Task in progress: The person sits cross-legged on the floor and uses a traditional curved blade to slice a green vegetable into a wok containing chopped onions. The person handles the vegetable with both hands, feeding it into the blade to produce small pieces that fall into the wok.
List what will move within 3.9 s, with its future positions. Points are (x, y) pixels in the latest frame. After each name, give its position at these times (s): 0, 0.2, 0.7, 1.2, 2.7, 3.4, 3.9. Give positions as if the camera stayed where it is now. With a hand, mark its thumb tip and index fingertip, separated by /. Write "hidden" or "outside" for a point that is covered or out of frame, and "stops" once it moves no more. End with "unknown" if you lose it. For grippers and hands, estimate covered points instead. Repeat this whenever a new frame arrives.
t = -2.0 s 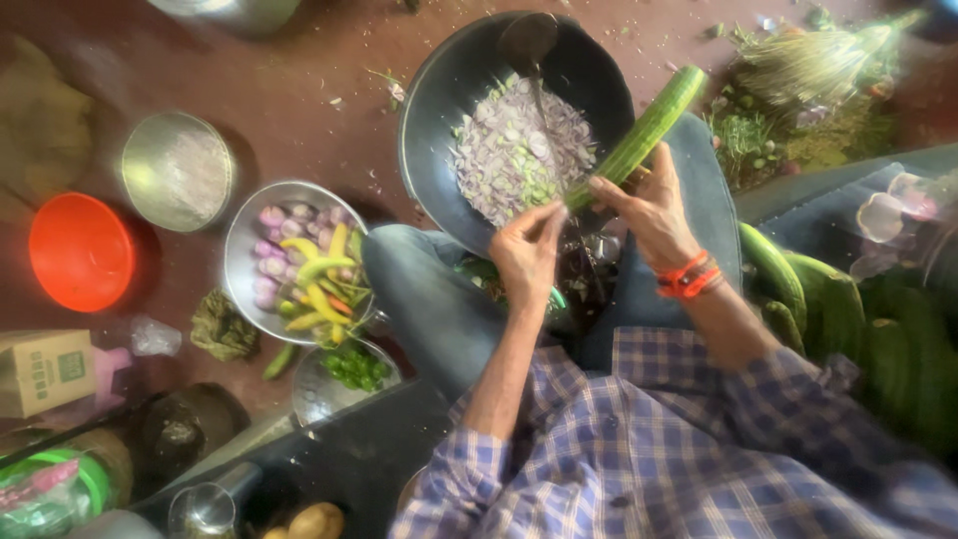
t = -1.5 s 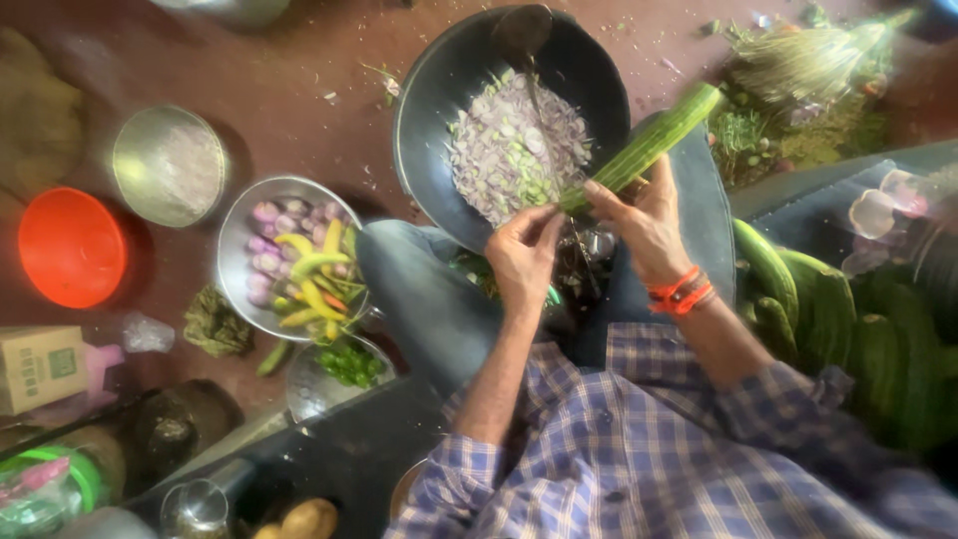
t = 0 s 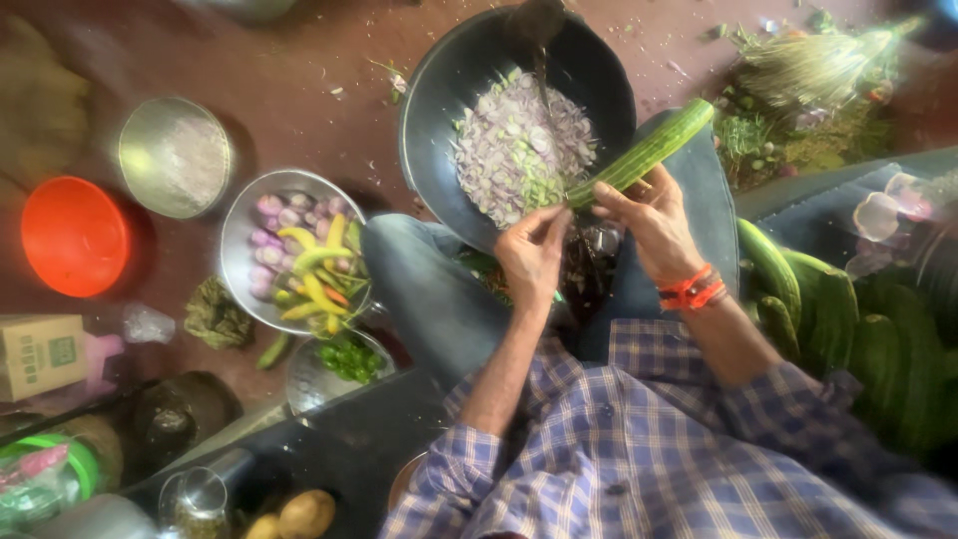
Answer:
long green ridged cucumber: (644, 154) (645, 132) (644, 166) (655, 129) (641, 172) (631, 174) (637, 148)
left hand: (567, 213)/(564, 201) (554, 186)/(550, 182) (568, 219)/(563, 210) (536, 188)/(535, 181) (559, 214)/(555, 203) (562, 216)/(557, 205) (540, 197)/(534, 188)
right hand: (601, 188)/(615, 166) (592, 167)/(617, 135) (608, 187)/(619, 169) (605, 152)/(631, 128) (610, 187)/(656, 152) (599, 198)/(664, 147) (597, 175)/(695, 120)

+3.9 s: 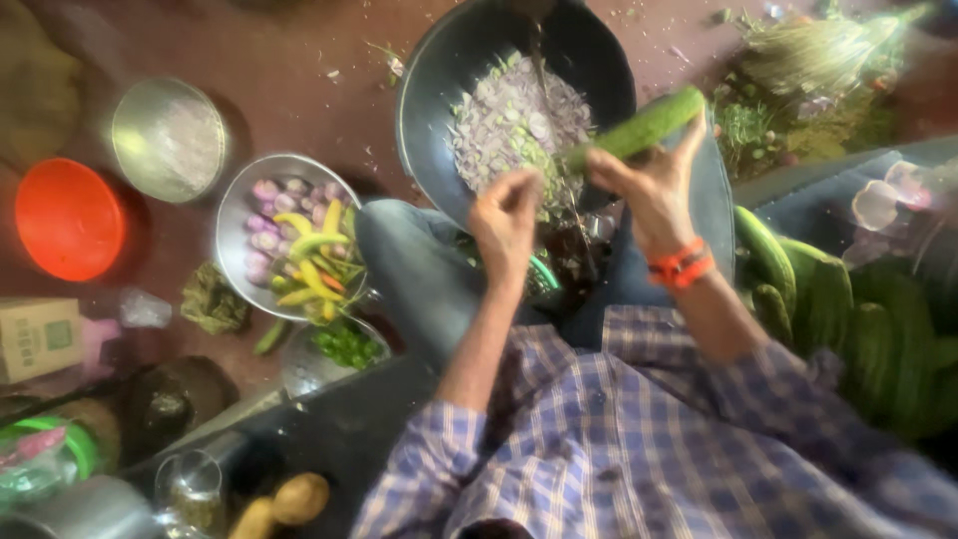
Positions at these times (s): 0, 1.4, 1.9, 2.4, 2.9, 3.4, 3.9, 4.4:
long green ridged cucumber: (639, 130) (625, 168) (625, 166) (629, 159) (625, 141) (623, 132) (611, 126) (616, 136)
left hand: (540, 181)/(534, 171) (563, 199)/(560, 189) (561, 196)/(559, 190) (555, 188)/(551, 181) (550, 177)/(548, 170) (544, 165)/(542, 160) (541, 165)/(537, 160) (551, 161)/(548, 157)
right hand: (598, 158)/(698, 101) (598, 188)/(668, 140) (604, 179)/(666, 139) (603, 171)/(671, 129) (593, 150)/(660, 102) (589, 136)/(659, 92) (583, 139)/(647, 96) (586, 148)/(647, 108)

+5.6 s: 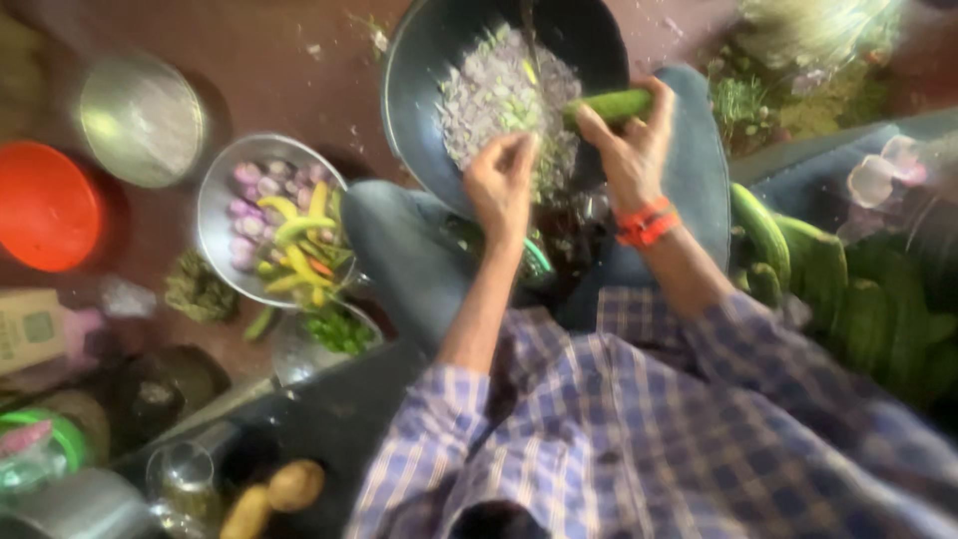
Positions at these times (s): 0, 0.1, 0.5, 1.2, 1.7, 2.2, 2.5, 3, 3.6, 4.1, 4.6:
long green ridged cucumber: (608, 109) (622, 124) (603, 115) (614, 133) (609, 131) (606, 127) (597, 138) (596, 143) (591, 127) (587, 123) (590, 136)
left hand: (537, 141)/(533, 139) (543, 157)/(539, 152) (542, 145)/(540, 140) (539, 163)/(537, 158) (540, 163)/(538, 156) (541, 157)/(537, 152) (556, 157)/(553, 150) (558, 164)/(557, 158) (549, 145)/(549, 140) (550, 144)/(549, 140) (554, 151)/(554, 145)
right hand: (580, 111)/(633, 74) (597, 136)/(641, 98) (582, 123)/(627, 86) (596, 143)/(629, 102) (595, 143)/(625, 102) (594, 139)/(618, 98) (587, 143)/(611, 107) (586, 148)/(603, 112) (582, 131)/(598, 97) (584, 130)/(595, 99) (588, 137)/(597, 110)

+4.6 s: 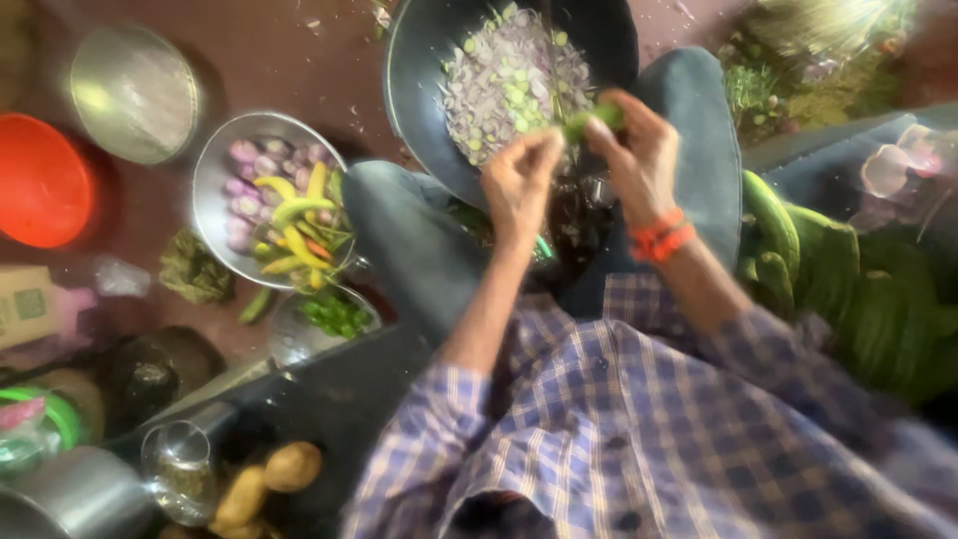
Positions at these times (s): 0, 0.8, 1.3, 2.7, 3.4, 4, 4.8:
long green ridged cucumber: (591, 121) (604, 135) (593, 147) (596, 113) (589, 120) (583, 110) (580, 116)
left hand: (555, 136)/(554, 131) (549, 150)/(547, 143) (569, 160)/(565, 146) (539, 147)/(539, 143) (537, 139)/(535, 133) (537, 133)/(534, 124) (540, 133)/(535, 123)
right hand: (589, 122)/(598, 95) (616, 135)/(605, 105) (607, 145)/(595, 125) (592, 121)/(593, 101) (588, 129)/(584, 110) (587, 111)/(583, 96) (587, 118)/(583, 104)

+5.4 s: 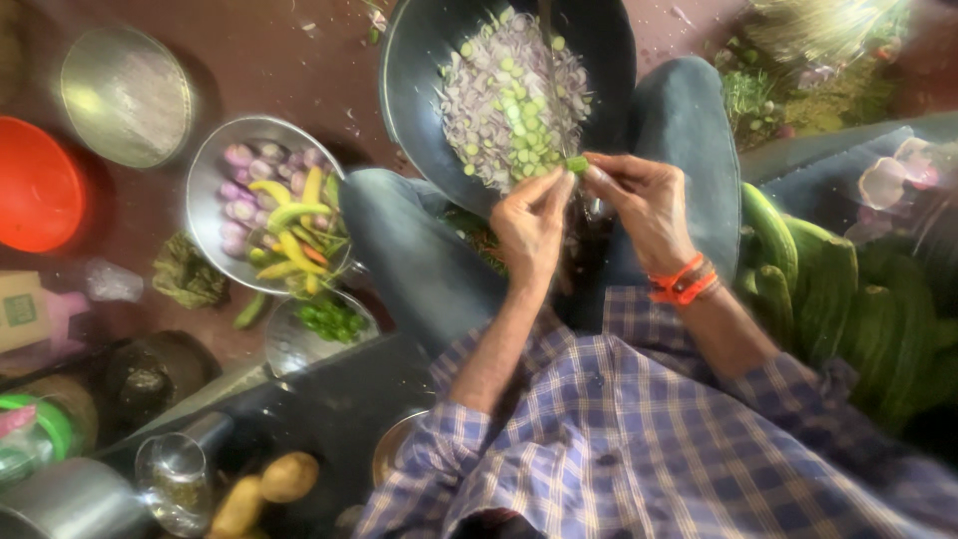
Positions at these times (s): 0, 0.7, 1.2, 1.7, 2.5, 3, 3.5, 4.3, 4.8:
long green ridged cucumber: (576, 165) (581, 137) (583, 122) (605, 86) hidden hidden hidden hidden hidden
left hand: (569, 176)/(561, 164) (511, 136)/(512, 123) (393, 133)/(392, 124) (362, 135)/(371, 122) (362, 134)/(368, 126) (365, 119)/(376, 111) (371, 114)/(383, 111) (382, 114)/(393, 110) (390, 121)/(402, 118)
right hand: (589, 171)/(586, 155) (596, 127)/(588, 114) (589, 131)/(583, 108) (608, 94)/(611, 65) (597, 140)/(592, 127) (559, 160)/(558, 155) (531, 166)/(529, 165) (525, 79)/(530, 89) (507, 114)/(508, 71)

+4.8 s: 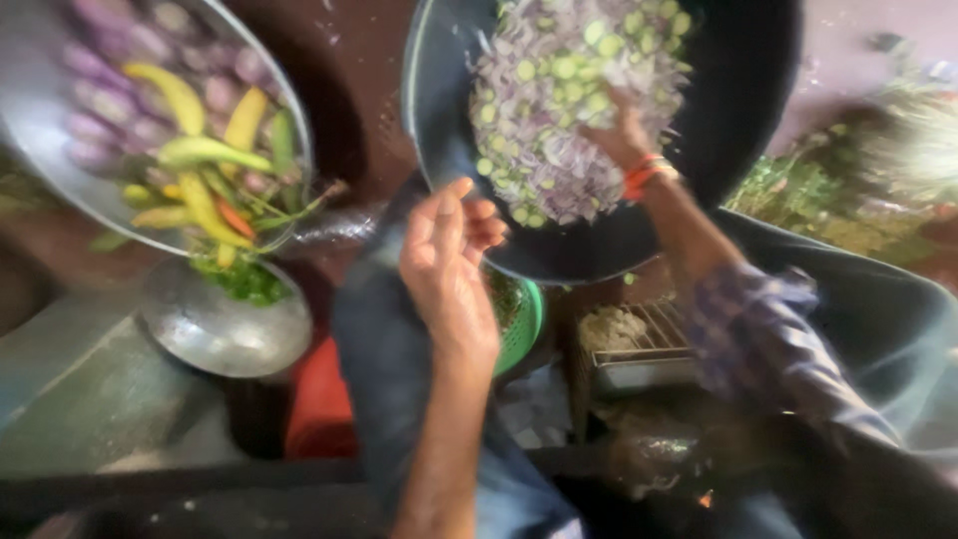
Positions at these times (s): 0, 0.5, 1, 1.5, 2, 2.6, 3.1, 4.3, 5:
left hand: (446, 199)/(461, 186) (448, 208)/(462, 191) (511, 231)/(524, 226) (547, 196)/(549, 204) (543, 241)/(538, 202) (374, 165)/(377, 144) (330, 192)/(351, 154) (371, 163)/(397, 153) outside/(739, 509)
right hand: (571, 124)/(599, 67) (586, 219)/(573, 196) (632, 271)/(628, 231) (682, 260)/(673, 233) (863, 380)/(874, 345) (807, 538)/(847, 538) (812, 487)/(831, 488) outside outside

